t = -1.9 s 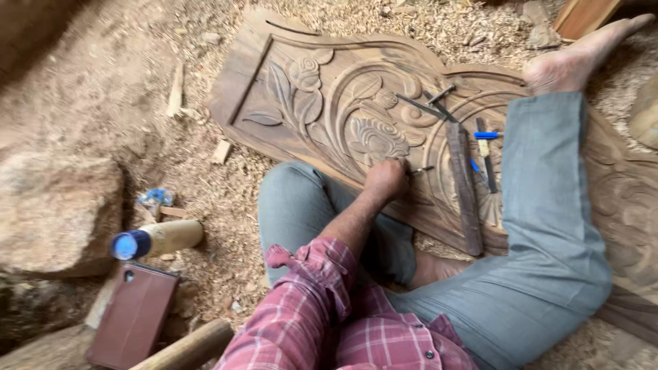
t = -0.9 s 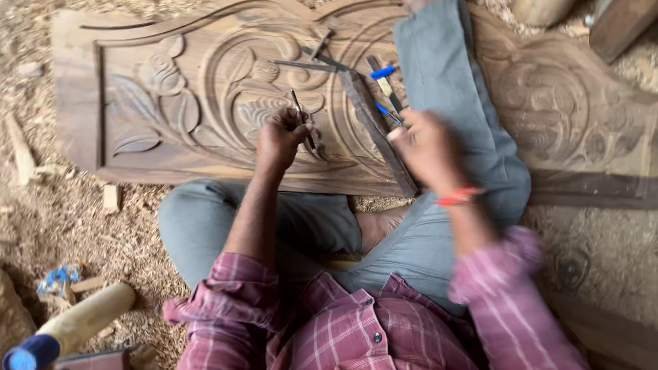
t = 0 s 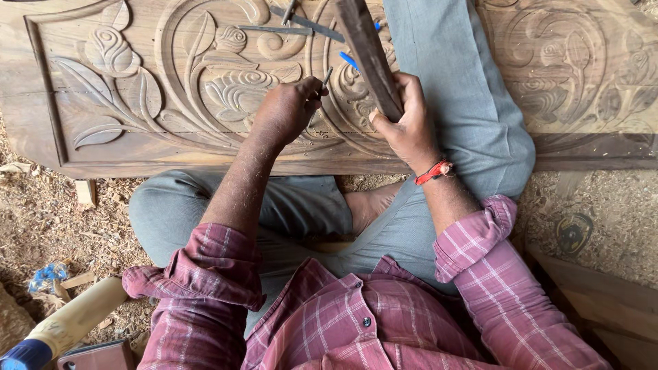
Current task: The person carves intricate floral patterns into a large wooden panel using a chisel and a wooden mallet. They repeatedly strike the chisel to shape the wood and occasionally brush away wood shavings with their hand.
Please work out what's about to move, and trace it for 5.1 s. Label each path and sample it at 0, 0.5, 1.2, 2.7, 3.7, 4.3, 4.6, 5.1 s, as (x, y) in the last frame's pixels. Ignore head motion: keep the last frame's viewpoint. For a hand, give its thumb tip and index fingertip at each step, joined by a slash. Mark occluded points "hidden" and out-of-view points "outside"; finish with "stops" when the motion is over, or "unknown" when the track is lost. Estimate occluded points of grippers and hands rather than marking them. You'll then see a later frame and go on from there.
dark wooden stick mallet: (378, 77) (366, 84) (373, 82) (384, 67) (353, 53) (339, 45) (346, 61) (318, 42)
thin metal carving chisel: (318, 95) (322, 96) (318, 91) (314, 87) (303, 92) (292, 97) stops
left hand: (320, 101)/(321, 92) (324, 102)/(319, 98) (316, 101)/(317, 97) (313, 100)/(305, 97) (301, 99)/(300, 99) (294, 109)/(295, 103) (293, 109)/(291, 103) (300, 109)/(290, 105)
right hand: (373, 113)/(386, 80) (369, 113)/(383, 58) (373, 108)/(384, 51) (373, 85)/(379, 26) (360, 81)/(354, 19) (348, 63)/(320, 10) (354, 72)/(322, 27) (333, 67)/(300, 13)

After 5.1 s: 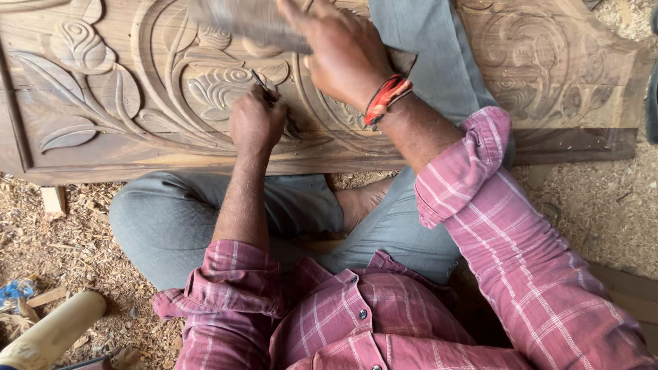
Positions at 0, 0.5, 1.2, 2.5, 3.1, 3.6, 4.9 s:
dark wooden stick mallet: (303, 33) (317, 55) (314, 46) (305, 61) (303, 62) (285, 58) (282, 69)
thin metal carving chisel: (268, 92) (273, 101) (269, 102) (269, 109) (269, 112) (268, 115) (268, 120)
left hand: (280, 103)/(269, 99) (276, 103)/(266, 100) (279, 105)/(268, 106) (281, 107)/(274, 114) (286, 110)/(272, 120) (285, 113)/(273, 125) (283, 117)/(272, 120)
right hand: (315, 59)/(281, 3) (321, 63)/(277, 27) (319, 55)/(271, 17) (307, 62)/(258, 42) (292, 66)/(258, 60) (298, 66)/(246, 44) (288, 81)/(242, 60)

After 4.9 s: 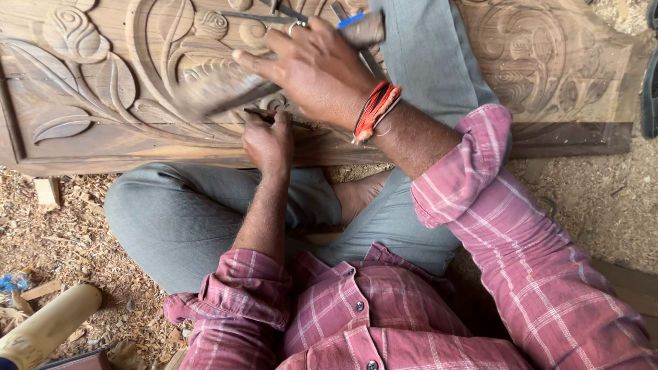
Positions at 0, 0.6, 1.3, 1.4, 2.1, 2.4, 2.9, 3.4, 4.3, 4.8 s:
dark wooden stick mallet: (283, 66) (290, 68) (290, 70) (278, 74) (296, 72) (295, 73) (285, 82) (306, 67) (362, 93) (370, 90)
thin metal carving chisel: (267, 117) (270, 121) (271, 124) (272, 122) (277, 127) (277, 127) (274, 132) (306, 142) (312, 81) (319, 86)
left hand: (282, 114)/(272, 117) (285, 117)/(277, 132) (287, 116)/(275, 126) (287, 116)/(278, 122) (287, 115)/(281, 123) (289, 113)/(282, 128) (288, 121)/(280, 136) (313, 134)/(301, 131) (296, 87)/(312, 72) (309, 95)/(315, 86)
right hand: (289, 78)/(243, 57) (280, 79)/(245, 66) (275, 81)/(244, 72) (273, 80)/(237, 70) (277, 85)/(244, 77) (278, 86)/(245, 81) (276, 99)/(244, 91) (319, 80)/(276, 58) (354, 107)/(354, 96) (357, 116)/(364, 96)

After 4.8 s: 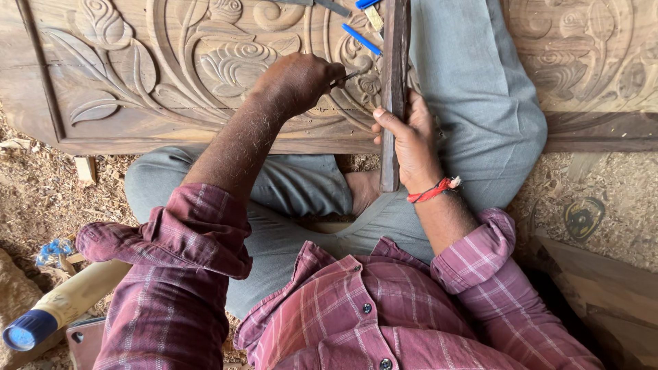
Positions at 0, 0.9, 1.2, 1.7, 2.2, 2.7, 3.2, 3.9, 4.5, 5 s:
dark wooden stick mallet: (394, 84) (392, 83) (391, 81) (386, 86) (405, 73) (387, 70) (412, 53) (398, 47) (405, 28) (395, 61)
thin metal carving chisel: (341, 78) (344, 79) (343, 81) (339, 70) (336, 65) (334, 61) (329, 57) (326, 52) (319, 51) (301, 63)
left hand: (330, 88)/(337, 78) (327, 86)/(338, 81) (331, 85)/(340, 80) (328, 78)/(332, 74) (326, 75)/(325, 71) (317, 74)/(319, 73) (323, 71)/(319, 69) (313, 65)/(312, 69) (307, 66)/(307, 63) (300, 69)/(295, 64)
right hand: (378, 112)/(388, 90) (373, 113)/(392, 79) (373, 112)/(402, 73) (376, 110)/(402, 67) (386, 97)/(410, 53) (388, 100)/(405, 45) (396, 83)/(415, 31) (396, 81)/(403, 19) (392, 56)/outside (379, 85)/(384, 32)

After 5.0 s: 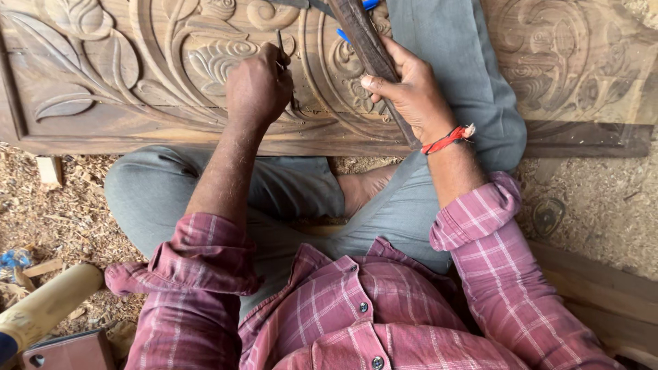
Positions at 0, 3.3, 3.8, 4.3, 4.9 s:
dark wooden stick mallet: (377, 60) (315, 26) (331, 38) (302, 23) (297, 32)
thin metal carving chisel: (283, 62) (276, 75) (277, 81) (274, 82) (270, 87)
left hand: (282, 68)/(277, 62) (280, 84)/(271, 80) (283, 84)/(269, 82) (286, 85)/(272, 85) (283, 88)/(267, 89)
right hand: (363, 81)/(367, 33) (324, 46)/(305, 5) (332, 45)/(298, 8) (321, 39)/(287, 2) (308, 51)/(271, 3)

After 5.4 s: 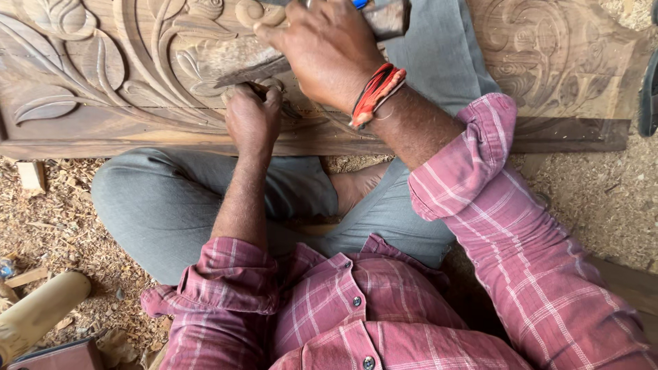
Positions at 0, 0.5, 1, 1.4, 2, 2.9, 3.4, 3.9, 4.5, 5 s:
dark wooden stick mallet: (300, 45) (289, 46) (287, 44) (302, 52) (349, 52) (364, 51) (360, 159) (358, 156) (353, 158) (352, 166)
thin metal carving chisel: (259, 92) (259, 93) (256, 98) (258, 103) (244, 107) (290, 130) (289, 132) (286, 129) (286, 126) (286, 123)
left hand: (273, 90)/(261, 98) (277, 88)/(267, 105) (274, 94)/(260, 103) (272, 98)/(263, 110) (245, 99)/(237, 86) (299, 153)/(292, 147) (289, 157)/(288, 144) (286, 156)/(284, 141) (281, 155)/(278, 145) (275, 150)/(276, 142)
right hand: (299, 46)/(258, 20) (290, 54)/(252, 25) (282, 48)/(245, 26) (275, 58)/(248, 45) (331, 75)/(337, 36) (363, 96)/(384, 61) (358, 148)/(358, 145) (356, 145)/(357, 141) (356, 152)/(354, 146) (361, 162)/(357, 158)

